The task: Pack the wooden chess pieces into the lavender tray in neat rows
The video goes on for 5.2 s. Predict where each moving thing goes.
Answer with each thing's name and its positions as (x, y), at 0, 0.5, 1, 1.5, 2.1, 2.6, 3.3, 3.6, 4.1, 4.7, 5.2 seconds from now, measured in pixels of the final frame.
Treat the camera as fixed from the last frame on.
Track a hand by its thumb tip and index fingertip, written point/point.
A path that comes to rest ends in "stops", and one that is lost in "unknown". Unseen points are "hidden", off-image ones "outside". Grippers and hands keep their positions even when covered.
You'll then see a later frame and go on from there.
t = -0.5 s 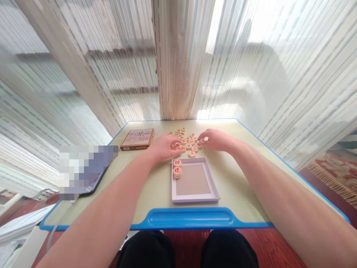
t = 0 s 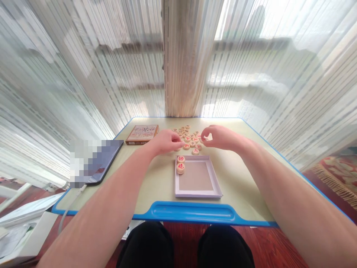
round wooden chess piece: (204, 139) (183, 176) (181, 179) (183, 182) stops
left hand: (184, 145)/(179, 149) (180, 149)/(170, 151) (175, 155)/(172, 158) (180, 144)/(176, 151) (176, 159)/(179, 157) (176, 153)/(178, 157) (177, 155)/(176, 157) (177, 155)/(177, 157) (176, 155)/(176, 157) stops
right hand: (205, 143)/(201, 140) (190, 179)/(180, 176) (188, 180)/(179, 176) (193, 173)/(197, 174) (195, 177)/(197, 179) (189, 177)/(204, 175) (188, 180)/(183, 183) (188, 180)/(183, 183) (187, 181)/(184, 181) (190, 180)/(183, 183) (192, 171)/(181, 173)

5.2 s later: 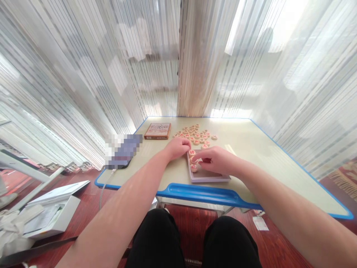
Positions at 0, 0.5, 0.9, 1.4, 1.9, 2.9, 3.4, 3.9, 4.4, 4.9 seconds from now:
left hand: (186, 149)/(189, 152) (187, 149)/(189, 151) (187, 149)/(189, 152) (190, 149)/(189, 151) (189, 149)/(189, 151) (187, 149)/(189, 151) (187, 147)/(188, 151) (182, 140)/(185, 141) (181, 142)/(185, 145) (182, 144)/(185, 148)
right hand: (201, 161)/(192, 163) (200, 159)/(194, 160) (198, 159)/(193, 159) (200, 155)/(194, 155) (200, 154)/(193, 155) (195, 161)/(193, 161) (211, 136)/(207, 136) (207, 145)/(206, 147) (210, 143)/(206, 143) (211, 153)/(206, 154)

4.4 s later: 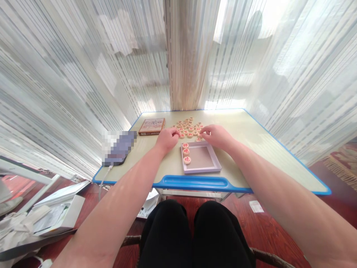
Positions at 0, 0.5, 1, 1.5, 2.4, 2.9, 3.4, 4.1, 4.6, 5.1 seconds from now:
round wooden chess piece: hidden hidden hidden hidden hidden hidden hidden (208, 126) (213, 128) (186, 145)
left hand: (175, 136)/(180, 138) (176, 138)/(180, 141) (175, 136)/(179, 140) (174, 138)/(186, 135) (173, 137)/(183, 130) (175, 139)/(188, 137) (177, 138)/(189, 138) (180, 136)/(186, 137) (183, 136)/(187, 136) (183, 136)/(185, 134)
right hand: (203, 135)/(200, 136) (204, 145)/(200, 146) (204, 138)/(197, 142) (206, 133)/(197, 134) (195, 137)/(187, 140) (203, 130)/(196, 132) (213, 132)/(203, 127) (214, 128)/(209, 123) (211, 129)/(209, 129) (189, 149)/(188, 149)

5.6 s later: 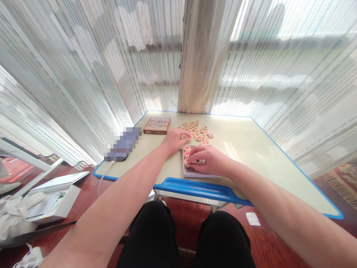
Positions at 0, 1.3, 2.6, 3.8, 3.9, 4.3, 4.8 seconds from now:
round wooden chess piece: (188, 162) (192, 154) stops
round wooden chess piece: hidden (187, 136) (197, 137) (200, 158) (200, 160) (196, 158) (192, 157)
left hand: (189, 138)/(191, 138) (187, 137)/(188, 133) (196, 137)/(195, 133) (184, 141)/(182, 142) stops
right hand: (190, 164)/(187, 166) (205, 144)/(203, 146) (199, 139)/(195, 135) (204, 157)/(199, 157) (203, 158)/(198, 156) (201, 158)/(198, 157) (197, 156)/(197, 158)

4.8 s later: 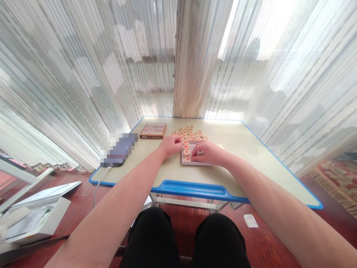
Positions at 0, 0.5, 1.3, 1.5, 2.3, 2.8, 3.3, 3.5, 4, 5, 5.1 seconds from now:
round wooden chess piece: hidden hidden hidden hidden hidden (208, 140) (209, 141) (210, 141) (192, 156) (188, 163) (187, 163)
right hand: (193, 158)/(193, 160) (192, 158)/(192, 160) (208, 144)/(200, 144) (209, 147)/(201, 146) (206, 139)/(198, 141) (209, 139)/(204, 140) (210, 141)/(207, 141) (209, 141)/(209, 142) (193, 161)/(194, 156) (188, 167)/(188, 162) (188, 165)/(188, 161)

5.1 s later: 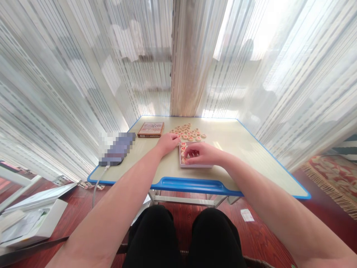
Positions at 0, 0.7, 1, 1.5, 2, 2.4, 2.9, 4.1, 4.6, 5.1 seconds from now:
round wooden chess piece: hidden hidden hidden hidden (200, 138) (200, 139) (201, 139) (190, 151) stops
left hand: (180, 139)/(178, 143) (179, 140)/(178, 144) (179, 139)/(178, 144) (179, 140)/(179, 143) (180, 140)/(179, 145) (181, 141)/(179, 146) (181, 142)/(180, 146) (180, 141)/(184, 143) (179, 142)/(183, 143) (178, 138)/(183, 138)
right hand: (186, 162)/(186, 159) (191, 154)/(190, 156) (190, 154)/(189, 155) (203, 135)/(199, 136) (200, 138)/(198, 139) (200, 141)/(200, 141) (201, 139)/(199, 139) (192, 151)/(190, 151) (191, 149)/(190, 149) (195, 138)/(192, 136)

